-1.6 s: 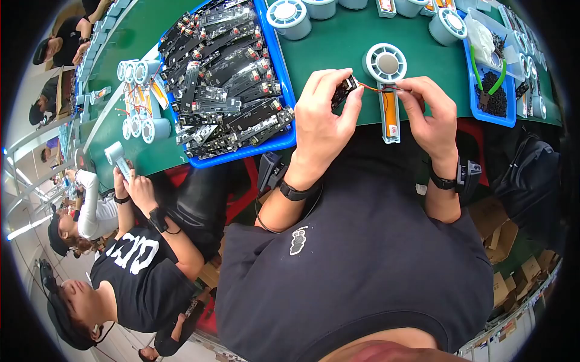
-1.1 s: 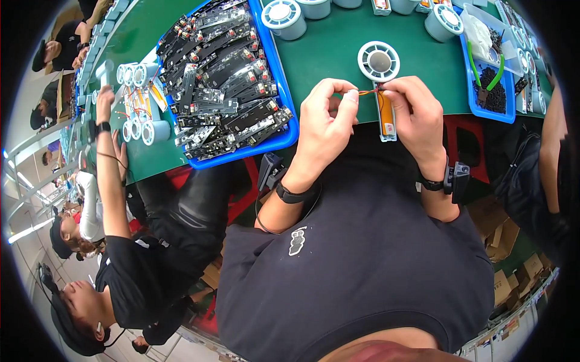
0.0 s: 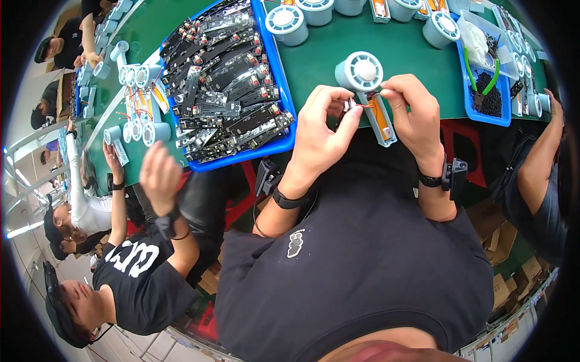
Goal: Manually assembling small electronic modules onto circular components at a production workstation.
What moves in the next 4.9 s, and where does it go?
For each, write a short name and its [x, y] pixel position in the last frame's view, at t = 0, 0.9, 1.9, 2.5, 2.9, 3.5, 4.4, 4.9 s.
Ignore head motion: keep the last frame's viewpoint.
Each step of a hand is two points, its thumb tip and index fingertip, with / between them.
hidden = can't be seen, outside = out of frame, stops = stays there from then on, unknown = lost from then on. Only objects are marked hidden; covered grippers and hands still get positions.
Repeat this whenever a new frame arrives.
light blue handheld fan housing: [369, 92] [364, 91] [367, 90] [358, 85] [359, 84] [359, 86] [363, 79] [368, 80]
black circuit board: [343, 108] [345, 110] [348, 101] [332, 78] [331, 77] [332, 78] [326, 71] [323, 74]
left hand: [355, 109]/[347, 99] [360, 118]/[353, 98] [353, 109]/[349, 88] [354, 107]/[352, 97] [349, 101]/[348, 93] [350, 102]/[348, 94] [351, 99]/[353, 91] [343, 100]/[342, 95]
right hand: [386, 85]/[389, 84] [379, 93]/[378, 79] [367, 97]/[363, 93] [361, 102]/[355, 89] [359, 98]/[353, 83] [358, 100]/[351, 93] [369, 96]/[354, 70] [358, 131]/[349, 87]

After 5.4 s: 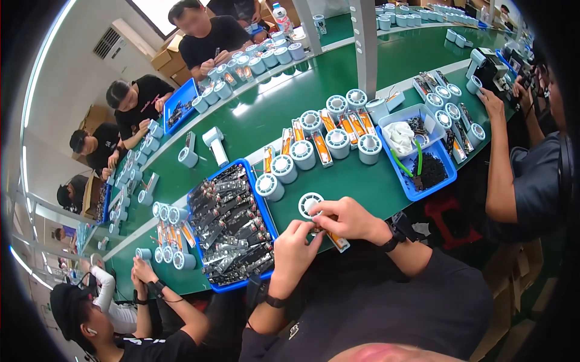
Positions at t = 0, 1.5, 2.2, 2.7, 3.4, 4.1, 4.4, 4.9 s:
light blue handheld fan housing: [318, 215] [332, 219] [330, 213] [326, 207] [321, 208] [326, 209] [322, 209] [233, 140]
black circuit board: [314, 232] [339, 201] [343, 207] [340, 204] [344, 203] [345, 213] [337, 216] [240, 133]
left hand: [318, 233]/[312, 224] [336, 208]/[334, 207] [333, 211]/[332, 206] [330, 222]/[329, 212] [321, 218]/[322, 210] [324, 223]/[326, 218] [321, 222]/[323, 222] [238, 142]/[236, 141]
right hand: [316, 221]/[312, 213] [342, 204]/[338, 197] [350, 211]/[342, 202] [350, 208]/[342, 198] [348, 208]/[343, 197] [356, 215]/[343, 207] [359, 205]/[349, 203] [362, 194]/[355, 201]

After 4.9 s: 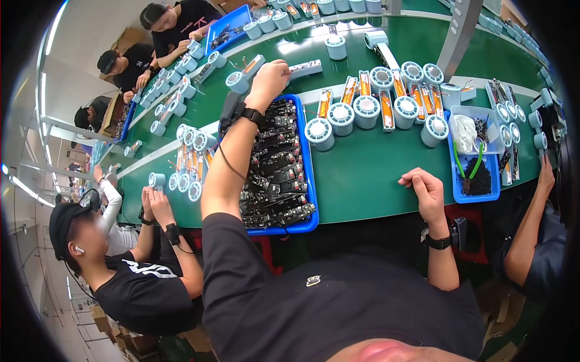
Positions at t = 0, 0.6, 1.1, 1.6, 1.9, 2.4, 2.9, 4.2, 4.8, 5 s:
light blue handheld fan housing: [295, 71] [318, 71] [318, 71] [318, 71] hidden hidden hidden hidden hidden hidden
black circuit board: [304, 66] [329, 63] [329, 63] hidden hidden hidden hidden hidden hidden hidden
light blue handheld fan housing: [244, 77] [258, 41] [386, 189] [383, 186] stops
black circuit board: hidden hidden hidden [280, 118] [331, 169] [373, 196] [372, 199] [378, 210] [377, 190] [372, 190]
left hand: [291, 76]/[290, 75] [265, 57]/[255, 44] [371, 176]/[394, 167] [278, 122]/[280, 115] [319, 175]/[333, 154] [370, 204]/[376, 186] [373, 208]/[374, 189] [380, 214]/[383, 205] [373, 199]/[377, 180] [371, 198]/[375, 180]
right hand: [415, 175]/[404, 179] [410, 179]/[401, 182] [416, 179]/[406, 183] [414, 177]/[405, 177] [406, 202]/[401, 191] [380, 197]/[380, 190] [379, 196]/[379, 191] [385, 200]/[389, 190] [393, 182]/[386, 175] [385, 186]/[379, 179]

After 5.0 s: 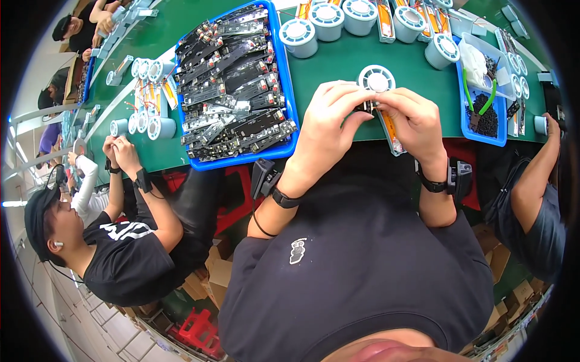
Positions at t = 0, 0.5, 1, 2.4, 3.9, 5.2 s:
black circuit board: [368, 106] [368, 108] [369, 115] [376, 116] [374, 111] [375, 118]
left hand: [367, 115]/[373, 93] [368, 117]/[373, 95] [368, 122]/[371, 102] [370, 123]/[378, 102] [379, 117]/[379, 100] [384, 126]/[385, 113]
right hand: [385, 103]/[377, 93] [380, 105]/[377, 100] [379, 111]/[375, 106] [384, 113]/[380, 103] [386, 109]/[387, 105] [387, 111]/[397, 110]

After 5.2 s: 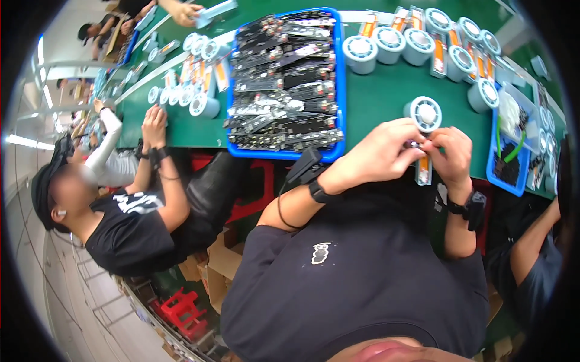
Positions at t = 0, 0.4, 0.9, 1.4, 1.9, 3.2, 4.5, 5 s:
black circuit board: [412, 145] [404, 139] [395, 134] [395, 135] [400, 133] [445, 143] [433, 154] [430, 160]
left hand: [419, 153]/[422, 142] [415, 148]/[424, 122] [405, 147]/[409, 113] [404, 147]/[408, 119] [403, 143]/[405, 123] [430, 133]/[428, 127] [404, 135]/[414, 138] [410, 144]/[415, 140]
right hand: [424, 140]/[434, 142] [421, 140]/[428, 132] [414, 140]/[422, 136] [414, 140]/[423, 140] [422, 138]/[428, 135] [445, 146]/[442, 128] [433, 155]/[437, 136] [437, 165]/[435, 143]

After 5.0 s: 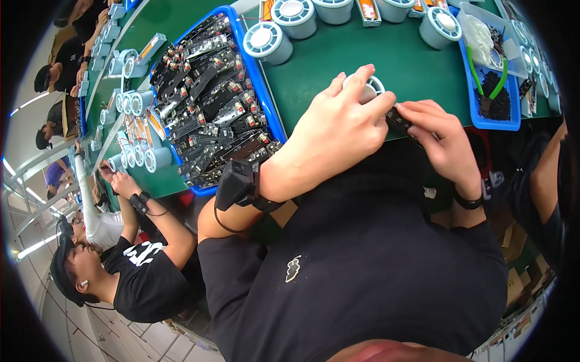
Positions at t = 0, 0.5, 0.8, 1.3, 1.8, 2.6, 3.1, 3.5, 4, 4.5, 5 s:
light blue handheld fan housing: [385, 107] [395, 77] outside outside outside hidden hidden hidden hidden hidden hidden
black circuit board: [403, 123] [412, 97] [335, 14] outside hidden hidden hidden hidden hidden hidden hidden
light blue handheld fan housing: [142, 61] [142, 61] [162, 40] [174, 30] [377, 117] [363, 112] [358, 94] stops
black circuit board: hidden hidden hidden hidden hidden hidden hidden [224, 62] [229, 74] [340, 105] [342, 109]
left hand: [369, 123]/[372, 116] [359, 84]/[361, 80] outside [181, 33]/[181, 17] [346, 99]/[374, 94] [236, 72]/[235, 57] [228, 73]/[229, 57] [224, 66]/[228, 51] [244, 75]/[244, 60] [341, 116]/[344, 88] [346, 116]/[342, 88]
right hand: [411, 131]/[399, 109] [436, 110]/[416, 102] [428, 103]/[410, 99] [424, 107]/[411, 102] [421, 107]/[410, 101] [371, 157]/[377, 109] [372, 136]/[377, 98] [361, 119]/[350, 108] [352, 110]/[347, 99] [355, 105]/[348, 98] [356, 103]/[352, 97]

